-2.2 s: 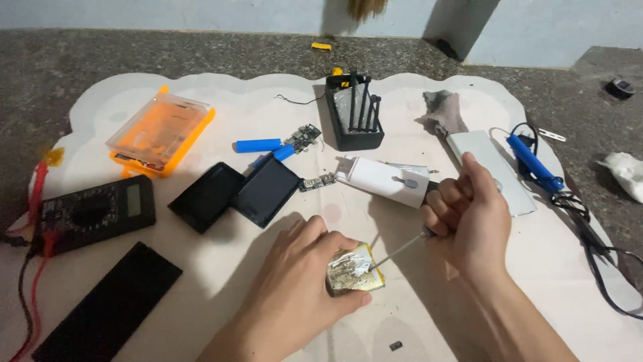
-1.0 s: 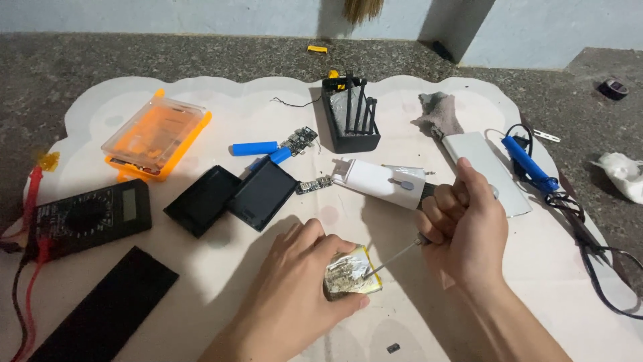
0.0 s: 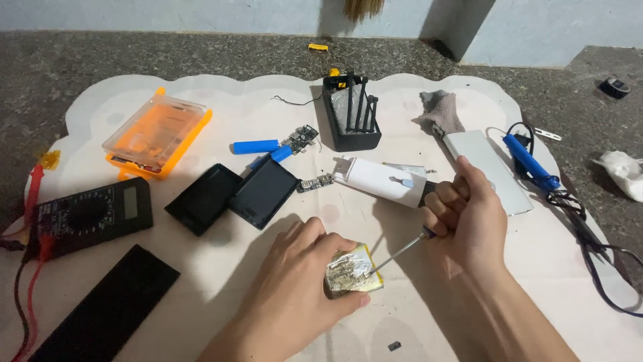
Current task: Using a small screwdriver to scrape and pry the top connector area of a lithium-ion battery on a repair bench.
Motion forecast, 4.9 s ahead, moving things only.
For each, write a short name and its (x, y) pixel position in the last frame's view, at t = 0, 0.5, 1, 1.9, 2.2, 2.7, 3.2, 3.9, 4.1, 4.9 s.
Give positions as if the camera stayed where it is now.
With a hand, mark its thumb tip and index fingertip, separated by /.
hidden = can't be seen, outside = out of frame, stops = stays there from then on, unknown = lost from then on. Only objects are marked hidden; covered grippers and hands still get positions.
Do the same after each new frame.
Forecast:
small screwdriver: (424, 234) (427, 237) (423, 237) (423, 237) (424, 238) (423, 238) (413, 245) (427, 236) (416, 244) (419, 235)
left hand: (367, 299)/(356, 252) (367, 300)/(356, 251) (368, 297)/(355, 250) (367, 297)/(357, 252) (368, 298)/(357, 251) (368, 297)/(357, 250) (369, 297)/(357, 252) (337, 315)/(342, 251) (345, 320)/(353, 247) (347, 320)/(355, 246)
right hand: (459, 160)/(475, 202) (465, 162)/(480, 206) (461, 164)/(476, 209) (460, 165)/(475, 206) (462, 165)/(476, 210) (459, 166)/(473, 210) (445, 170)/(459, 206) (467, 164)/(480, 209) (451, 170)/(465, 211) (457, 164)/(471, 209)

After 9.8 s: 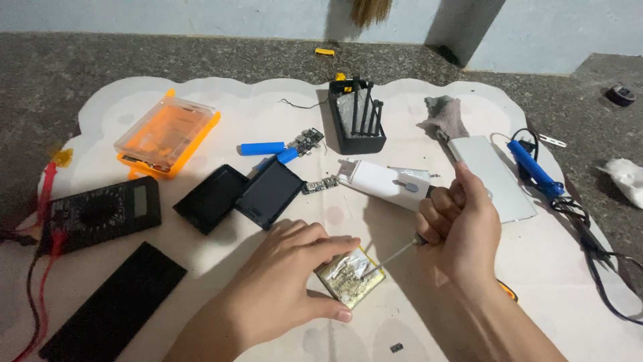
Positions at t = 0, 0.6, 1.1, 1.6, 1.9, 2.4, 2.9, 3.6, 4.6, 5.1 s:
left hand: (349, 320)/(357, 247) (350, 319)/(357, 247) (350, 320)/(358, 246) (350, 321)/(356, 247) (350, 321)/(358, 249) (349, 320)/(357, 248) (350, 321)/(358, 249) (345, 314)/(360, 245) (340, 304)/(355, 254) (340, 307)/(355, 254)

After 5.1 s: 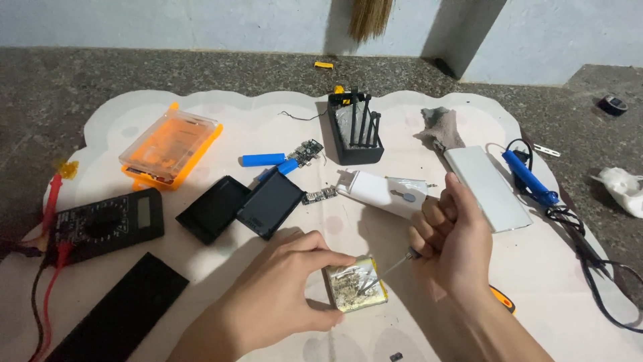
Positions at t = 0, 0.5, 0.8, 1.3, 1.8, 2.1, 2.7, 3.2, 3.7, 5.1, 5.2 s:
right hand: (448, 177)/(461, 223) (451, 178)/(458, 221) (454, 174)/(464, 218) (457, 172)/(467, 219) (464, 177)/(466, 225) (459, 178)/(464, 226) (455, 175)/(464, 226) (454, 175)/(465, 222) (451, 176)/(460, 223) (445, 175)/(459, 222) (443, 178)/(456, 223)

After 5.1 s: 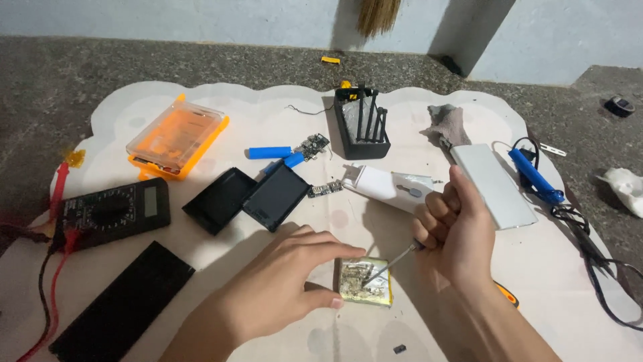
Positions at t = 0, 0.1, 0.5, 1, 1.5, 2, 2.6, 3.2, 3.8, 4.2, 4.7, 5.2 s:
small screwdriver: (415, 245) (412, 247) (430, 242) (440, 241) (424, 248) (422, 246) (423, 248) (424, 244) (424, 242) (423, 248) stops
left hand: (341, 305)/(365, 254) (340, 305)/(365, 254) (341, 305)/(363, 256) (356, 324)/(362, 255) (362, 332)/(360, 253) stops
right hand: (452, 170)/(465, 217) (450, 172)/(462, 218) (469, 168)/(480, 213) (484, 168)/(492, 213) (460, 172)/(471, 217) (459, 172)/(470, 216) (458, 171)/(471, 216) (460, 169)/(473, 214) (453, 168)/(470, 212) (456, 173)/(472, 217) (459, 169)/(473, 212) (460, 171)/(474, 217)

